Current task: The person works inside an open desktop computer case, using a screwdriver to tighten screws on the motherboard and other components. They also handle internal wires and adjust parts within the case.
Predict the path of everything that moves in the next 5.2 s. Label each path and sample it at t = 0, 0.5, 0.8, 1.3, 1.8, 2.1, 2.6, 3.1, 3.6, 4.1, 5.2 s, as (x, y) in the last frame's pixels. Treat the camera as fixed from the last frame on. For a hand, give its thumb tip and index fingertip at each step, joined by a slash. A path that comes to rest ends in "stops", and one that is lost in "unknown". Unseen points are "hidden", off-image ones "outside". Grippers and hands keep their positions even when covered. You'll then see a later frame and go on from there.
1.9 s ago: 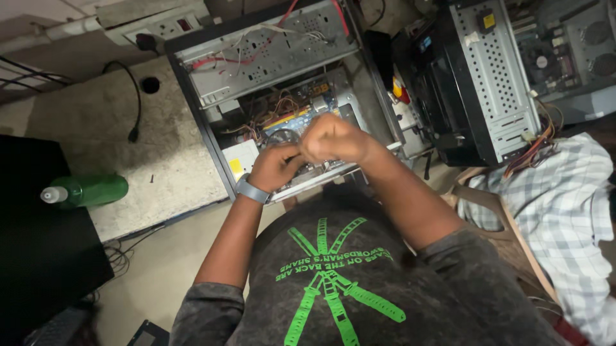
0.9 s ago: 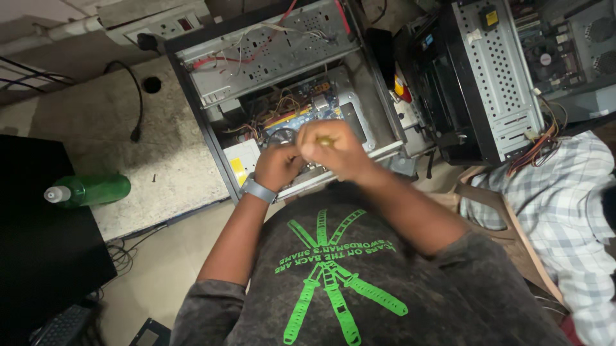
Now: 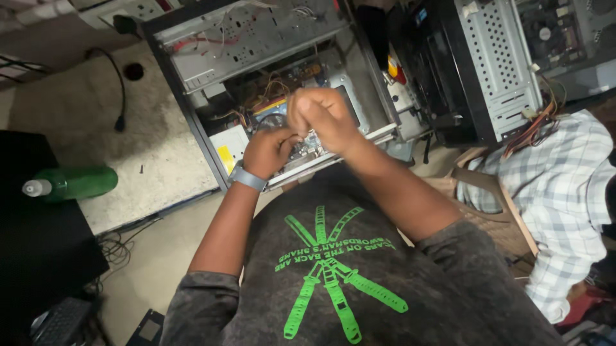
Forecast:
yellow screwdriver: (300, 133) (308, 140) (301, 144) (299, 145) (302, 142) (304, 141) (295, 138) (294, 151) (305, 147) (302, 134) (277, 138)
left hand: (299, 144)/(299, 141) (299, 150)/(297, 143) (295, 152)/(297, 149) (298, 153)/(296, 149) (298, 151)/(299, 147) (299, 151)/(299, 148) (296, 150)/(301, 145) (296, 156)/(294, 153) (303, 158)/(297, 149) (296, 153)/(293, 149) (275, 156)/(268, 155)
right hand: (303, 101)/(303, 129) (319, 124)/(305, 151) (308, 135)/(318, 156) (301, 141)/(325, 158) (304, 131)/(324, 151) (307, 134)/(323, 155) (298, 119)/(310, 144) (297, 155)/(320, 161) (304, 146)/(305, 161) (293, 143)/(294, 147) (266, 156)/(284, 155)

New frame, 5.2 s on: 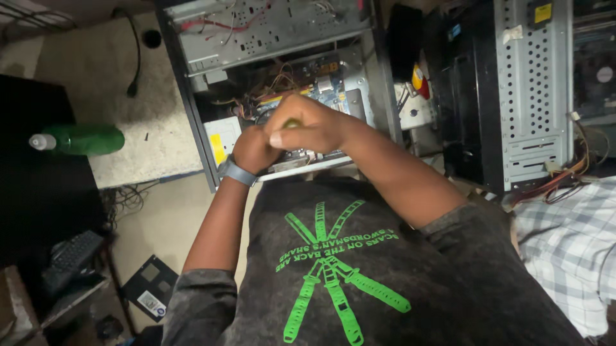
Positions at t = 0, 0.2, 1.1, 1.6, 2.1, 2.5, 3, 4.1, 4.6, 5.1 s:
yellow screwdriver: (291, 125) (289, 122) (294, 145) (297, 146) (280, 135) (295, 142) (299, 137) (288, 129) (298, 135) (294, 152)
left hand: (286, 141)/(278, 139) (286, 145)/(277, 144) (293, 147)/(296, 140) (293, 148)/(291, 143) (291, 145)/(286, 143) (293, 151)/(294, 140) (294, 150)/(292, 146) (289, 152)/(289, 139) (286, 151)/(290, 141) (291, 152)/(294, 138)
right hand: (277, 142)/(295, 144) (281, 142)/(290, 143) (291, 143)/(301, 157) (284, 161)/(307, 159) (275, 129)/(279, 143) (278, 157)/(302, 157) (287, 144)/(287, 139) (278, 136)/(303, 145) (280, 147)/(285, 160) (279, 172)/(299, 171)

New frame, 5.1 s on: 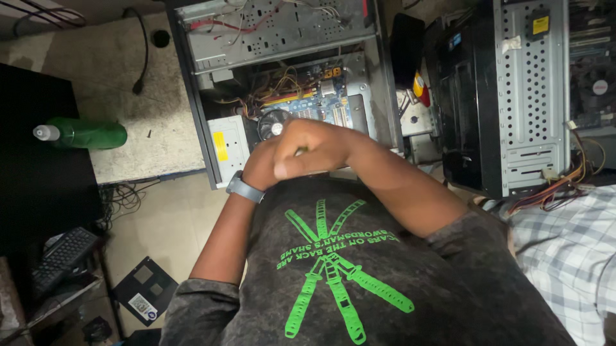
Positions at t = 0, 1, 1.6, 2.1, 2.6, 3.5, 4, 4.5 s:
yellow screwdriver: (298, 153) (286, 136) (292, 141) (298, 141) (284, 132) (283, 135) (290, 141) (294, 147)
right hand: (283, 172)/(303, 171) (276, 140)/(295, 153) (273, 156)/(294, 160) (284, 163)/(287, 134) (275, 128)/(288, 151) (268, 142)/(268, 127) (283, 147)/(306, 160) (277, 154)/(283, 158)

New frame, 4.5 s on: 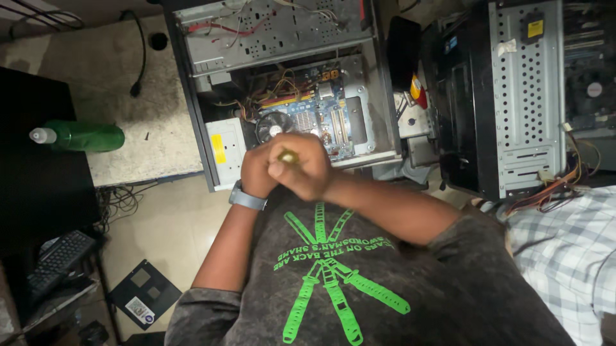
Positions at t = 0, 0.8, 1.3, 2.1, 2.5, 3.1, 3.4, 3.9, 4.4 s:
yellow screwdriver: (288, 158) (292, 164) (351, 143) (328, 123) (295, 108) (257, 96) (253, 98) (248, 102) (243, 103)
left hand: (291, 159)/(290, 147) (289, 159)/(289, 146) (234, 161)/(230, 149) (266, 124)/(260, 118) (236, 117)/(240, 112) (231, 112)/(235, 103) (229, 110)/(232, 101) (227, 108)/(230, 103) (227, 108)/(231, 97)
right hand: (270, 166)/(277, 167) (276, 179)/(291, 176) (425, 153)/(407, 165) (380, 137)/(378, 151) (343, 111)/(344, 132) (288, 69)/(301, 102) (278, 76)/(294, 103) (270, 86)/(285, 107) (263, 93)/(279, 109)

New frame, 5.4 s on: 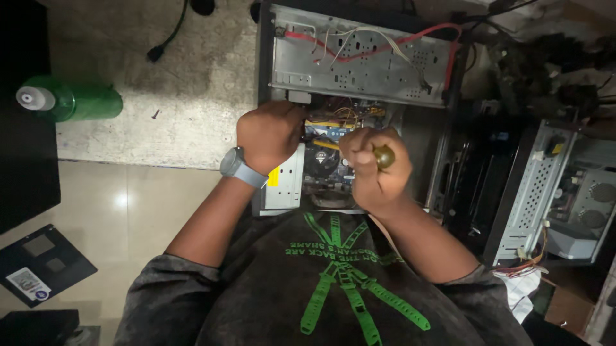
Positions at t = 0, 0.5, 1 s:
yellow screwdriver: (350, 150) (373, 153) (365, 164)
left hand: (298, 123)/(303, 115) (330, 163)/(343, 145) (328, 159)/(335, 152)
right hand: (360, 155)/(365, 157) (382, 151)/(376, 152) (349, 165)/(363, 173)

